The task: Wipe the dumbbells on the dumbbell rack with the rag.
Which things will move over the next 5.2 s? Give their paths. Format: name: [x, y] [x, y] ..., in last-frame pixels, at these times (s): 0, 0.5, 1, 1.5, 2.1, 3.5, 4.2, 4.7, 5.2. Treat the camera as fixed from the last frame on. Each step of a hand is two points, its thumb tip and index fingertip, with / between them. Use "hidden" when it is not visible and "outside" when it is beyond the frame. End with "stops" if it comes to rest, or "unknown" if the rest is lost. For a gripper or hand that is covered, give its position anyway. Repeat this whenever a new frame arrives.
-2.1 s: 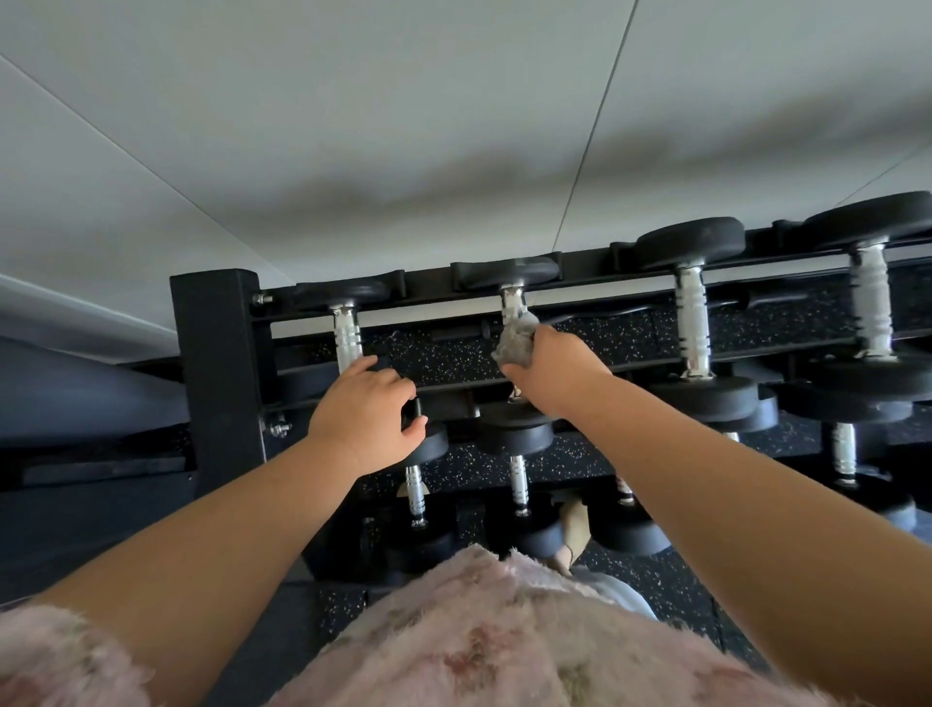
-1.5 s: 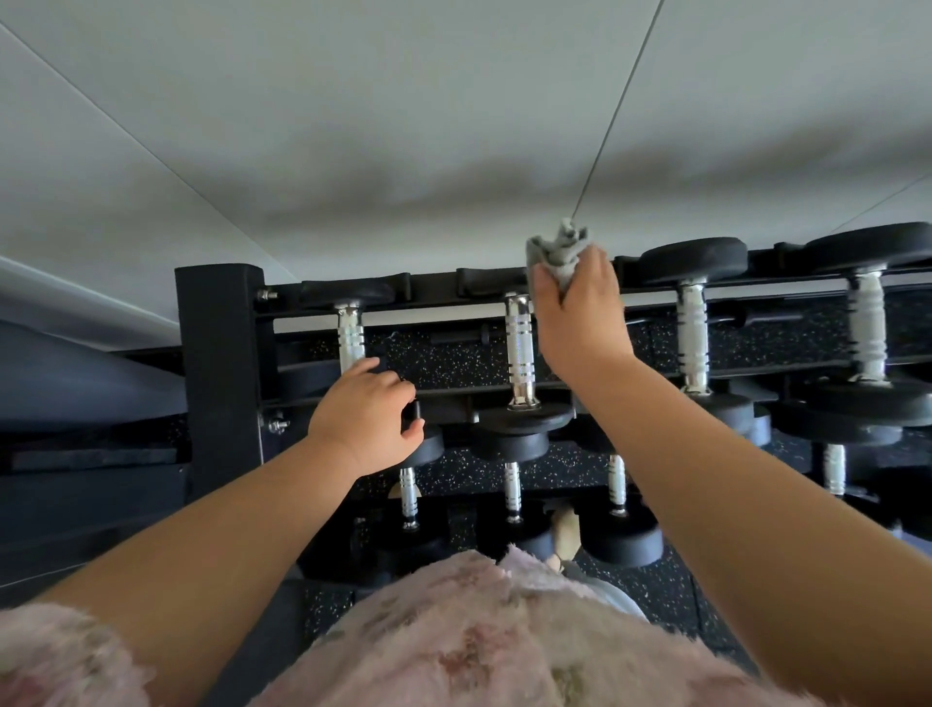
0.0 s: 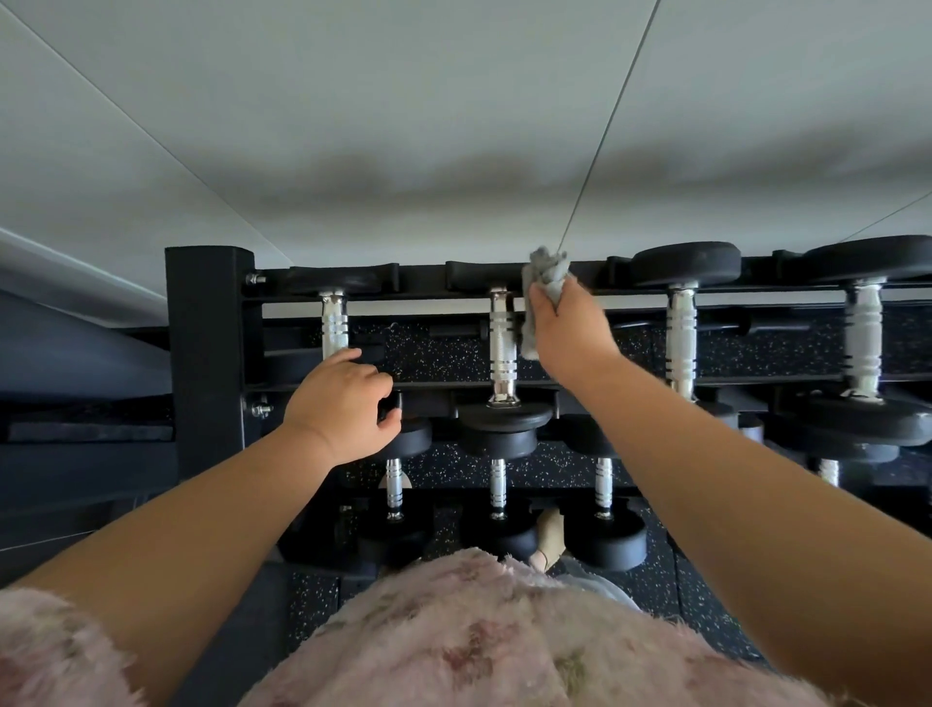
gray rag: [543, 281] [513, 341] [520, 364] [490, 391] [714, 319] [673, 245] [727, 257] [675, 331] [744, 366]
left hand: [395, 408]/[376, 406] [396, 407]/[376, 404] [395, 408]/[375, 409] [395, 410]/[375, 415] [495, 358]/[478, 351] [554, 363]/[520, 330] stops
right hand: [536, 288]/[533, 294] [507, 351]/[519, 373] [514, 384]/[535, 374] [497, 402]/[511, 406] [721, 330]/[720, 343] [697, 241]/[688, 230] [745, 272]/[725, 279] [685, 339]/[692, 352] [746, 372]/[752, 398]

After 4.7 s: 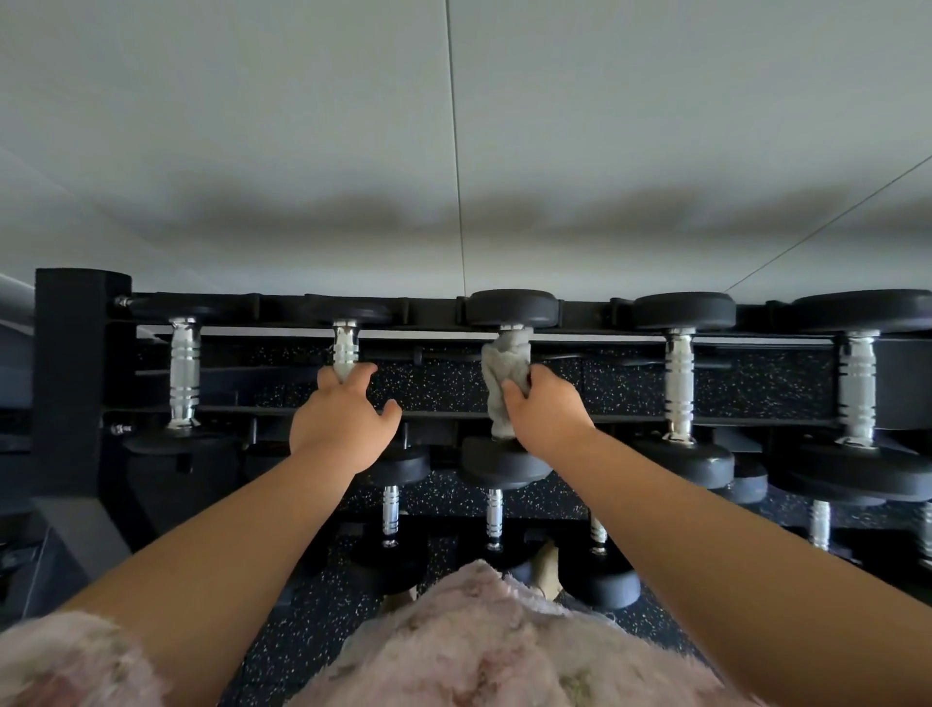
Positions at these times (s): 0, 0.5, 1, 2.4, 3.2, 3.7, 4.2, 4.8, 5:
gray rag: [505, 370] [548, 408] [470, 451] [509, 423] [504, 363] [520, 371] [729, 427] [691, 438] [733, 445]
left hand: [389, 397]/[368, 365] [389, 397]/[369, 366] [393, 397]/[373, 370] [397, 396]/[375, 390] [500, 423]/[472, 406] [517, 413]/[488, 408] [610, 453]/[579, 418] [607, 494]/[596, 445] [609, 487]/[591, 442]
right hand: [510, 378]/[524, 391] [546, 414]/[555, 438] [479, 473]/[488, 438] [528, 440]/[523, 426] [503, 397]/[531, 376] [512, 391]/[534, 408] [737, 433]/[752, 438] [713, 449]/[704, 428] [751, 441]/[741, 457]

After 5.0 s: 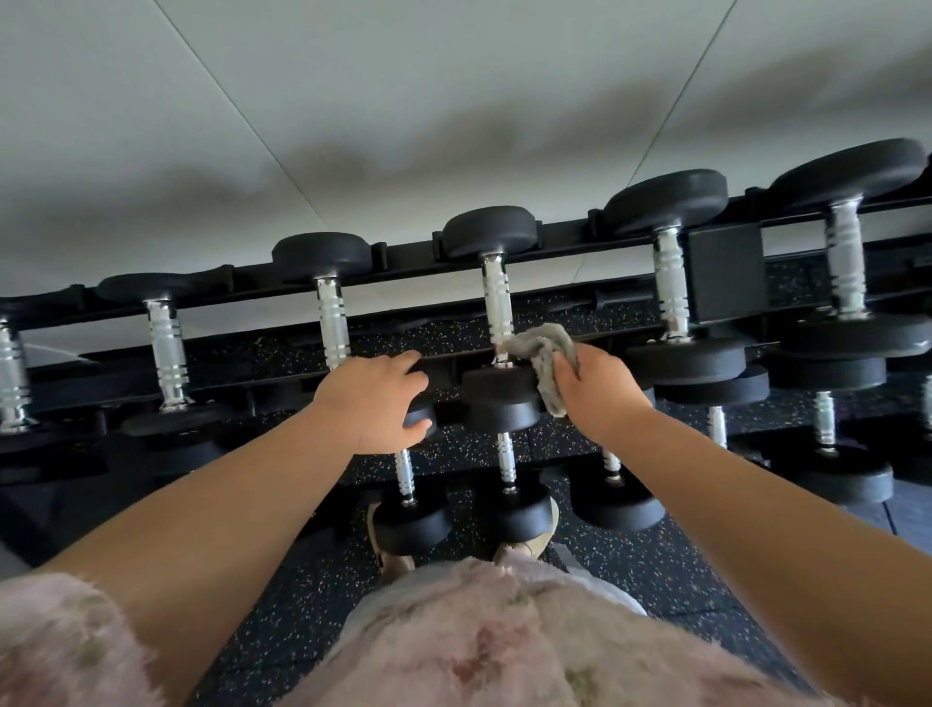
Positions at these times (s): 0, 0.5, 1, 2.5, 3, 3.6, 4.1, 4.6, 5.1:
gray rag: [545, 357] [545, 359] [532, 355] [492, 272] [493, 270] [470, 312] [426, 239] [496, 204] [509, 213]
left hand: [433, 418]/[425, 379] [433, 415]/[417, 384] [428, 411]/[410, 385] [428, 413]/[413, 377] [426, 414]/[408, 382] [429, 410]/[409, 382] [515, 354]/[479, 339] [546, 353]/[499, 345] [522, 314]/[504, 338]
right hand: [557, 350]/[555, 368] [550, 346]/[551, 369] [537, 346]/[546, 374] [488, 261]/[503, 266] [492, 260]/[504, 272] [487, 330]/[474, 282] [444, 248]/[427, 218] [516, 180]/[514, 196] [514, 191]/[516, 215]

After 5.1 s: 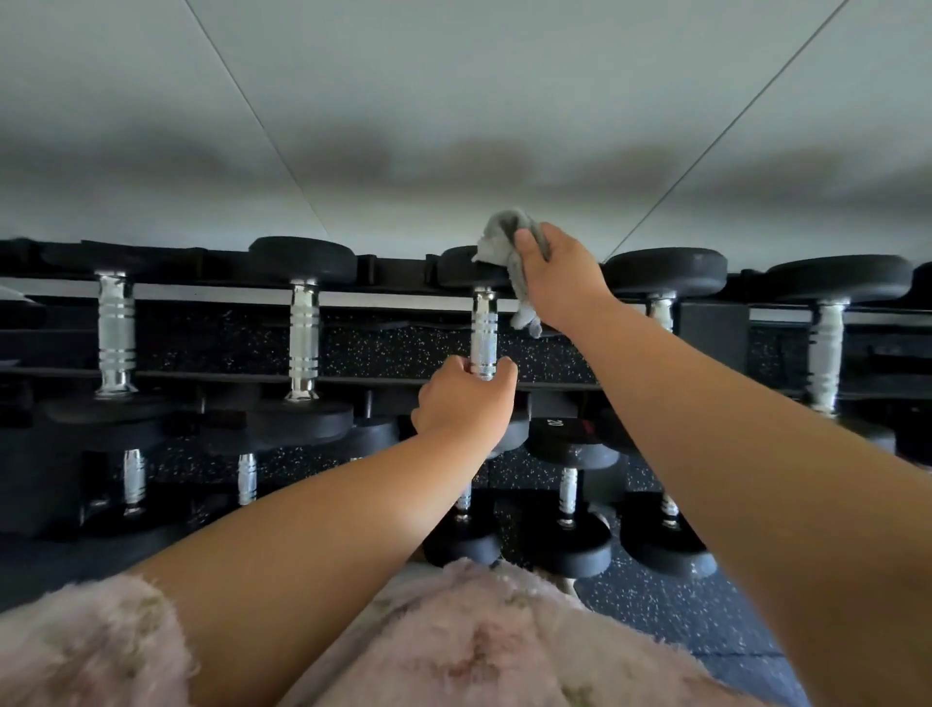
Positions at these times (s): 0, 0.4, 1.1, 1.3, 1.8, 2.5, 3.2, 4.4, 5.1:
gray rag: [510, 255] [466, 280] [487, 257] [456, 253] [529, 257] [681, 262] [641, 268] [612, 274] [687, 310]
left hand: [506, 359]/[483, 378] [499, 365]/[482, 382] [497, 362]/[481, 378] [495, 363]/[479, 377] [494, 365]/[481, 378] [503, 360]/[475, 349] [516, 364]/[470, 363] stops
right hand: [519, 234]/[517, 258] [481, 285]/[465, 260] [484, 270]/[499, 252] [442, 259]/[453, 213] [531, 242]/[553, 273] [709, 245]/[697, 259] [648, 252]/[627, 237] [607, 268]/[611, 255] [704, 306]/[702, 311]

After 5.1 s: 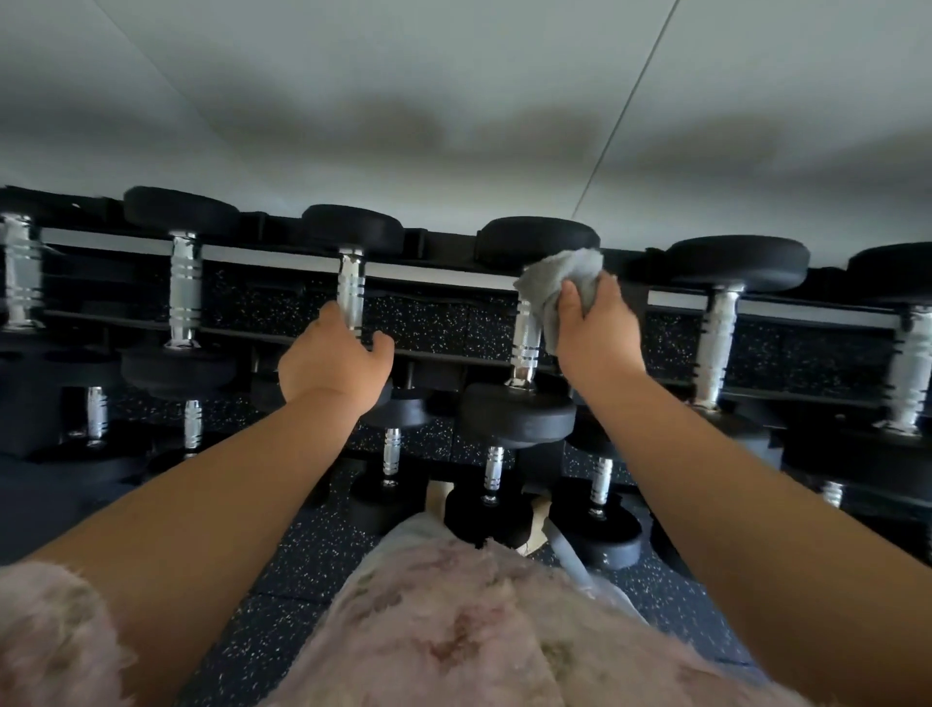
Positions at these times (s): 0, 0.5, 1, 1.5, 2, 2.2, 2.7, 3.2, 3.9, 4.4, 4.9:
gray rag: [555, 286] [518, 347] [540, 361] [462, 397] [510, 394] [423, 419] [545, 418] [610, 451] [710, 420] [711, 428] [692, 425]
left hand: [374, 329]/[338, 323] [379, 333]/[339, 325] [382, 331]/[337, 322] [384, 332]/[336, 288] [387, 333]/[338, 286] [385, 333]/[337, 287] [384, 334]/[337, 288] [515, 397]/[513, 346] [597, 426]/[572, 411] [583, 382]/[561, 359] [584, 386]/[562, 366]
right hand: [566, 282]/[576, 288] [509, 357]/[535, 354] [544, 369]/[559, 352] [462, 423]/[479, 379] [494, 412]/[519, 372] [431, 441]/[436, 396] [551, 421]/[573, 415] [643, 449]/[657, 446] [788, 415]/[810, 405] [736, 415]/[737, 393] [700, 433]/[721, 397]

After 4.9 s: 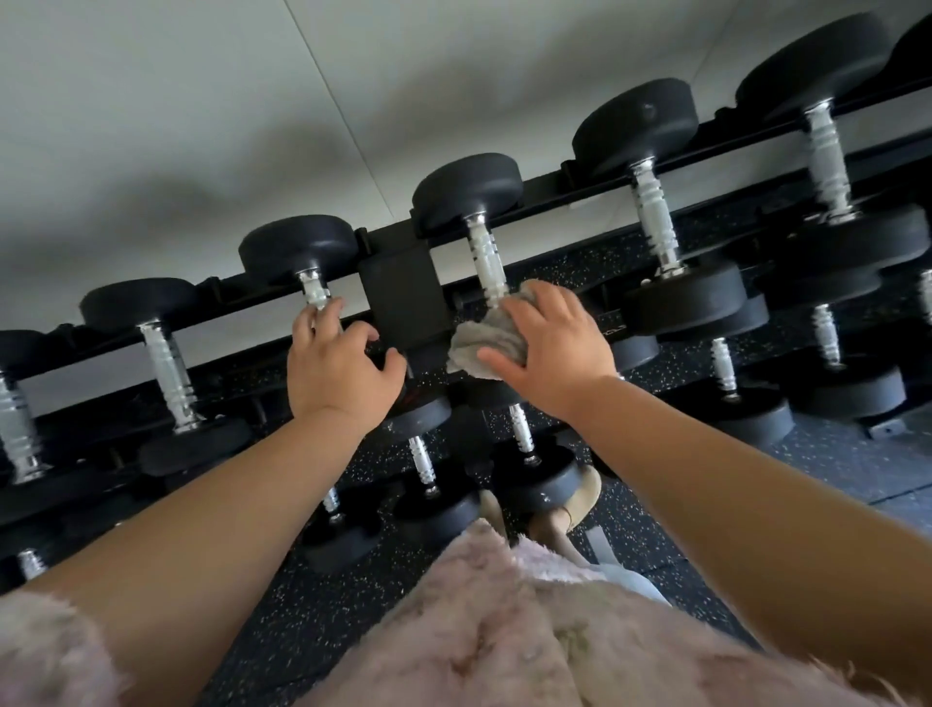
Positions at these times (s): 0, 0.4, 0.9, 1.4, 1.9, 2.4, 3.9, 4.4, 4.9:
gray rag: [485, 343] [509, 335] [500, 334] [471, 363] [481, 349] [508, 335] [489, 267] [447, 192] [402, 230]
left hand: [390, 350]/[374, 342] [393, 350]/[377, 343] [393, 350]/[377, 347] [392, 351]/[376, 347] [392, 351]/[376, 345] [393, 352]/[378, 351] [391, 357]/[375, 357] stops
right hand: [485, 346]/[505, 309] [507, 324]/[556, 307] [506, 321]/[538, 303] [482, 390]/[478, 336] [480, 390]/[490, 320] [499, 284]/[512, 321] [498, 246]/[515, 259] [450, 177]/[454, 163] [396, 208]/[400, 210]

